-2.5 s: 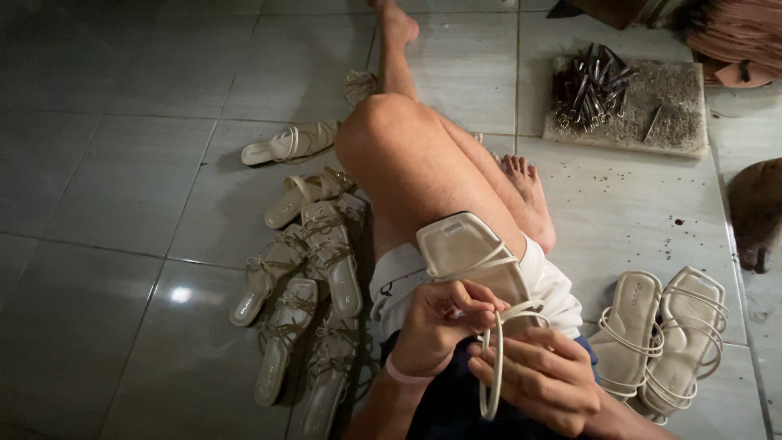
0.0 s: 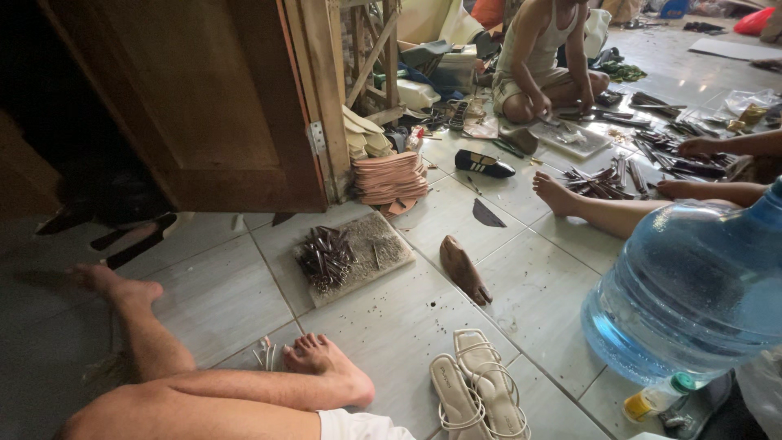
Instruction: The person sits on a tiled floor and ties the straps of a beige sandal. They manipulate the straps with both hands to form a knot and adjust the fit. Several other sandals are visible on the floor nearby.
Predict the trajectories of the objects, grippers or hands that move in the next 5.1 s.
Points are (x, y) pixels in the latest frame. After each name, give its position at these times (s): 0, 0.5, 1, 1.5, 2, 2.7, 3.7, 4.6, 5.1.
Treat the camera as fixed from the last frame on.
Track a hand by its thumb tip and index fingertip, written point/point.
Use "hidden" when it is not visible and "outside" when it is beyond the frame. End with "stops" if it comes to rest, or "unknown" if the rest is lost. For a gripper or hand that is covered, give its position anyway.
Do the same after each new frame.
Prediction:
left hand: (294, 363)/(294, 361) outside outside outside outside outside outside outside outside

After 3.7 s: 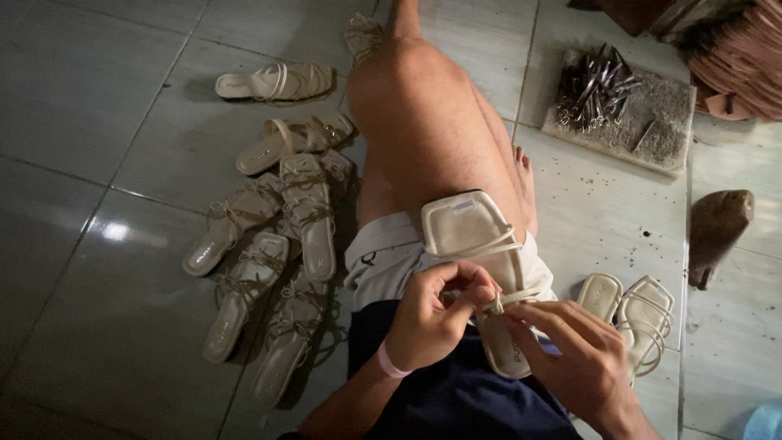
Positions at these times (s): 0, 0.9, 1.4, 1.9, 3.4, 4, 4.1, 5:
left hand: (491, 288)/(490, 293) (507, 312)/(501, 285) (500, 293)/(495, 276) (486, 290)/(489, 284) (511, 310)/(490, 281) (502, 307)/(493, 292) (503, 310)/(494, 293) (504, 317)/(504, 299)
right hand: (511, 322)/(517, 309) (520, 309)/(521, 297) (519, 313)/(518, 299) (525, 302)/(528, 293) (616, 312)/(634, 319) (594, 292)/(601, 282) (566, 297)/(578, 292) (557, 321)/(548, 311)

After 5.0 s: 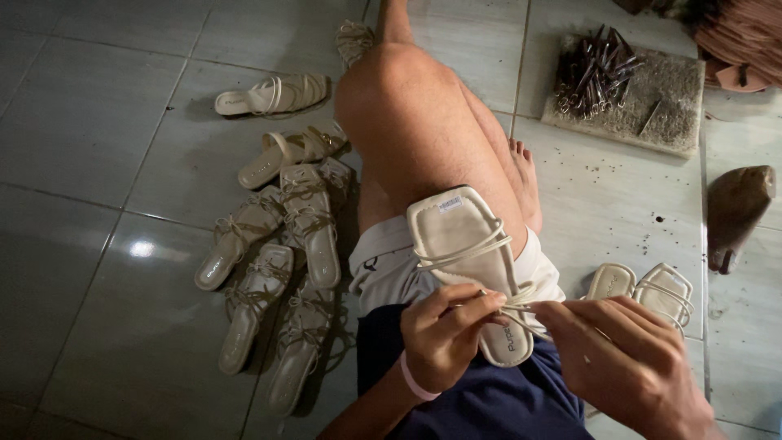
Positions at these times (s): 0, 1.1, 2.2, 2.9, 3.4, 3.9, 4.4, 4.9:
beige strappy sandal: (475, 275) (475, 274) (489, 299) (501, 287) (513, 287) (486, 281) stops
left hand: (501, 313)/(498, 296) (501, 315)/(466, 269) (516, 292)/(507, 270) (524, 300)/(527, 285) (526, 321)/(531, 300) (503, 309)/(496, 272) (518, 307)/(512, 283) (511, 304)/(504, 285)
right hand: (556, 315)/(545, 305) (542, 310)/(541, 300) (556, 302)/(561, 293) (560, 306)/(562, 297) (574, 296)/(568, 295) (545, 307)/(547, 296) (556, 291)/(548, 290) (533, 297)/(535, 275)

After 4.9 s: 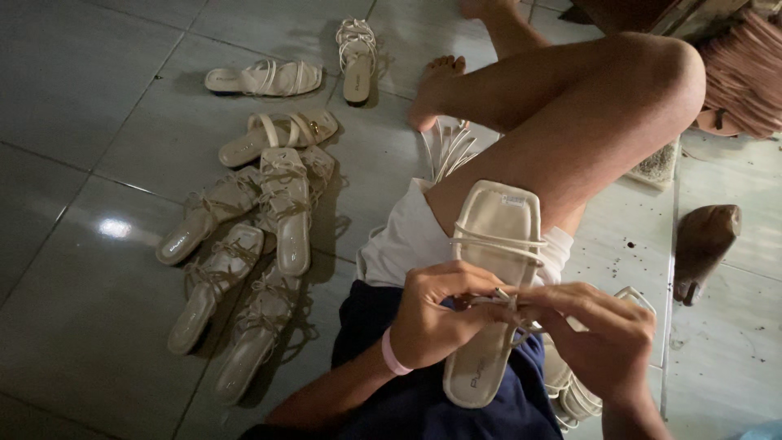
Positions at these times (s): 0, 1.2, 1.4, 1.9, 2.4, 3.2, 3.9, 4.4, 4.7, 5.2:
beige strappy sandal: (491, 291) (488, 294) (490, 295) (492, 295) (487, 295) (498, 248) (493, 242) (485, 240) stops
left hand: (509, 314)/(505, 294) (499, 317)/(495, 296) (502, 314)/(498, 294) (488, 308)/(492, 296) (472, 327)/(491, 297) (483, 315)/(472, 262) (479, 309)/(467, 260) (487, 312)/(475, 257) (482, 302)/(463, 246) (481, 303)/(459, 251)
right hand: (529, 310)/(533, 289) (542, 306)/(546, 289) (537, 301)/(537, 286) (515, 334)/(530, 280) (503, 308)/(486, 245) (498, 316)/(509, 301) (549, 308)/(553, 290) (539, 301)/(546, 272) (538, 292)/(531, 258) (549, 299)/(545, 266)

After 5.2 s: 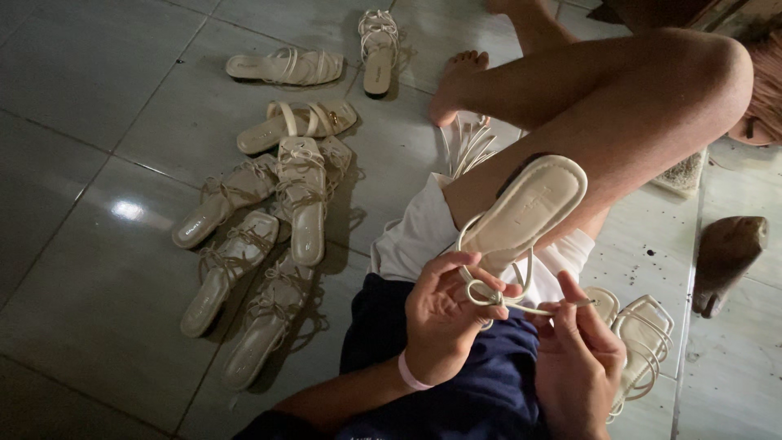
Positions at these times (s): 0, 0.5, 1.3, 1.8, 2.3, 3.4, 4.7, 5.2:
beige strappy sandal: (501, 240) (502, 242) (496, 243) (505, 238) (507, 242) (513, 243) (514, 284) (495, 332)
left hand: (497, 308)/(478, 253) (503, 311)/(482, 263) (505, 312)/(488, 275) (509, 321)/(499, 282) (505, 321)/(500, 287) (495, 313)/(483, 272) (484, 313)/(484, 309) (488, 319)/(487, 317)
right hand: (567, 308)/(563, 273) (588, 288)/(598, 278) (527, 319)/(523, 294) (526, 322)/(543, 303) (523, 306)/(550, 300) (523, 305)/(528, 298) (537, 300)/(534, 281) (507, 346)/(487, 303)

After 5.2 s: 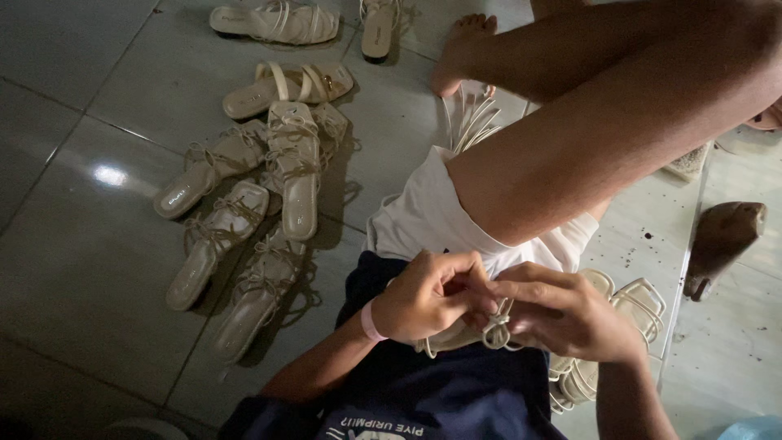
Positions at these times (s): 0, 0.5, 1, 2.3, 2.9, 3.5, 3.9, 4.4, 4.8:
beige strappy sandal: (495, 318) (474, 310) (476, 277) (498, 271) (496, 267) (487, 266) (501, 271) stops
left hand: (489, 305)/(488, 303) (492, 283)/(492, 278) (509, 296)/(504, 269) (518, 331)/(514, 283) (520, 307)/(510, 278) (493, 289)/(493, 268) (493, 281)/(486, 272) (483, 259)/(478, 260) (492, 259)/(485, 252)
right hand: (505, 332)/(489, 289) (513, 301)/(519, 276) (534, 285)/(549, 282) (541, 297)/(543, 291) (534, 274)/(532, 269) (536, 285)/(536, 251) (493, 290)/(502, 267) (493, 279)/(505, 264) (497, 280)/(504, 256)

